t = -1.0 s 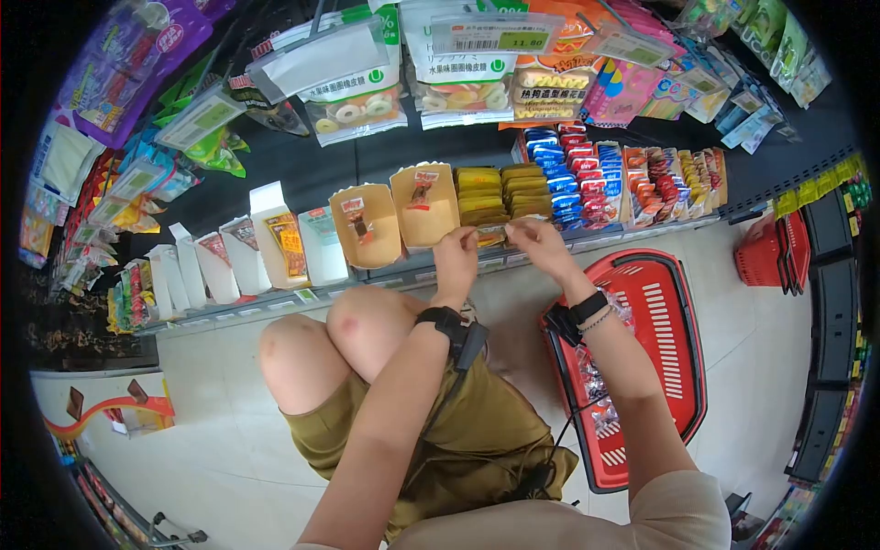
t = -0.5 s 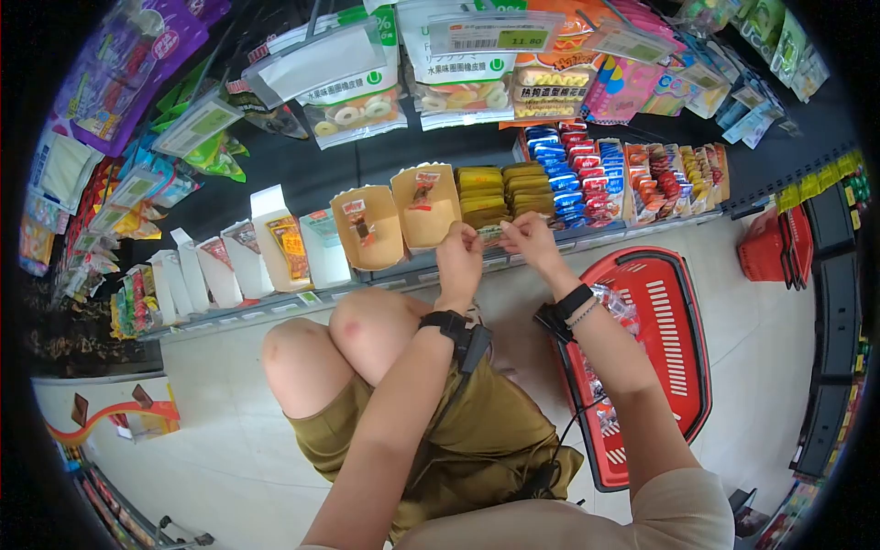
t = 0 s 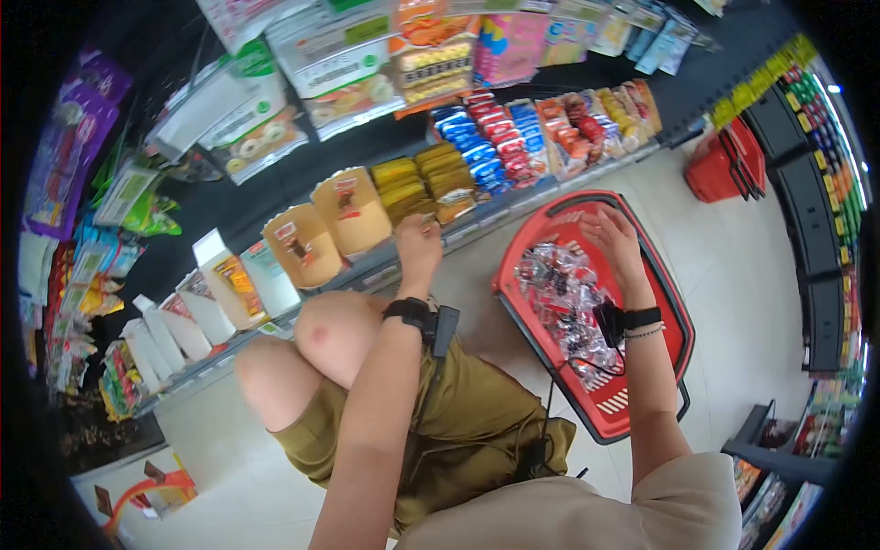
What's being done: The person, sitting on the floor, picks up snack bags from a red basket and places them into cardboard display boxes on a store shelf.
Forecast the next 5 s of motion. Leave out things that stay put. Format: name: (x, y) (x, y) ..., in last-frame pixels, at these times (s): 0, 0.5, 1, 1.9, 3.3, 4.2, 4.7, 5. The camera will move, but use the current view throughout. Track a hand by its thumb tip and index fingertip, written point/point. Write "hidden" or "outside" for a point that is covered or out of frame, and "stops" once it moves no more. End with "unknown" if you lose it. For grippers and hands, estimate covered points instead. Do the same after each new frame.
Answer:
clear and red snack bags: hidden hidden (559, 298) (553, 257) (515, 252) (530, 258) (546, 260) (557, 279)
teal and orange snack packet: hidden hidden hidden hidden hidden (599, 291) (579, 279) (579, 279)
left hand: (433, 222)/(425, 217) (556, 275)/(553, 262) (552, 309)/(543, 311) (551, 262)/(551, 262) (515, 257)/(517, 247) (527, 268)/(527, 248) (539, 269)/(546, 250) (539, 281)/(555, 266)
right hand: (599, 218)/(594, 208) (556, 331)/(568, 306) (595, 338)/(593, 327) (580, 294)/(575, 290) (550, 282)/(553, 283) (619, 292)/(626, 290) (596, 312)/(601, 302) (561, 305)/(557, 291)

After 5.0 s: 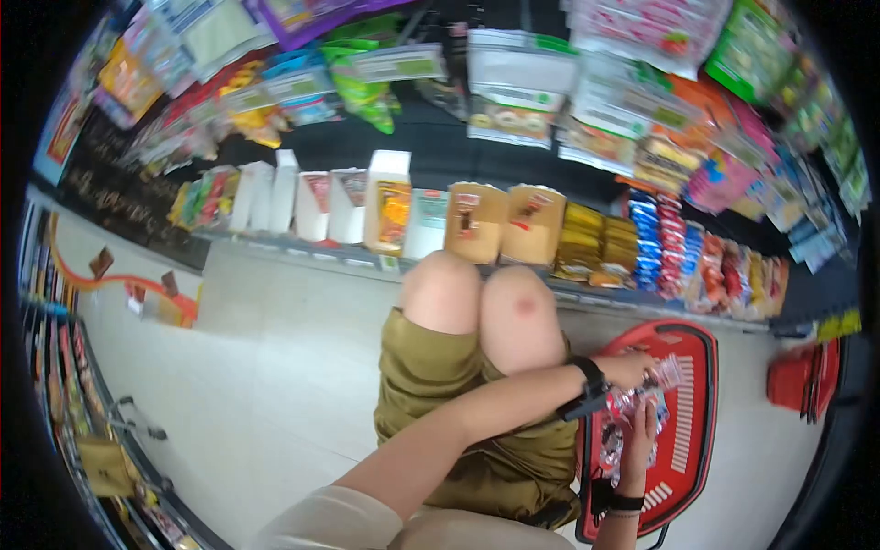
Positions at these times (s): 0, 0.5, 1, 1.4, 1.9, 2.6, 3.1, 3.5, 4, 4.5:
clear and red snack bags: (649, 385) (651, 363) (644, 352) (643, 351) (633, 343) (593, 254) (532, 215) (526, 211) stops
left hand: (637, 378)/(655, 374) (646, 368)/(646, 361) (642, 335)/(647, 337) (642, 345)/(646, 344) (635, 334)/(640, 332) (597, 251)/(595, 244) (519, 204)/(528, 192) (514, 206)/(528, 197) stops
right hand: (642, 407)/(642, 395) (628, 388)/(629, 386) (617, 385)/(625, 370) (617, 384)/(622, 368) (604, 381)/(617, 360) (598, 286)/(601, 273) (533, 223)/(536, 218) (527, 225)/(532, 210) (528, 232)/(539, 206) (524, 244)/(533, 222)

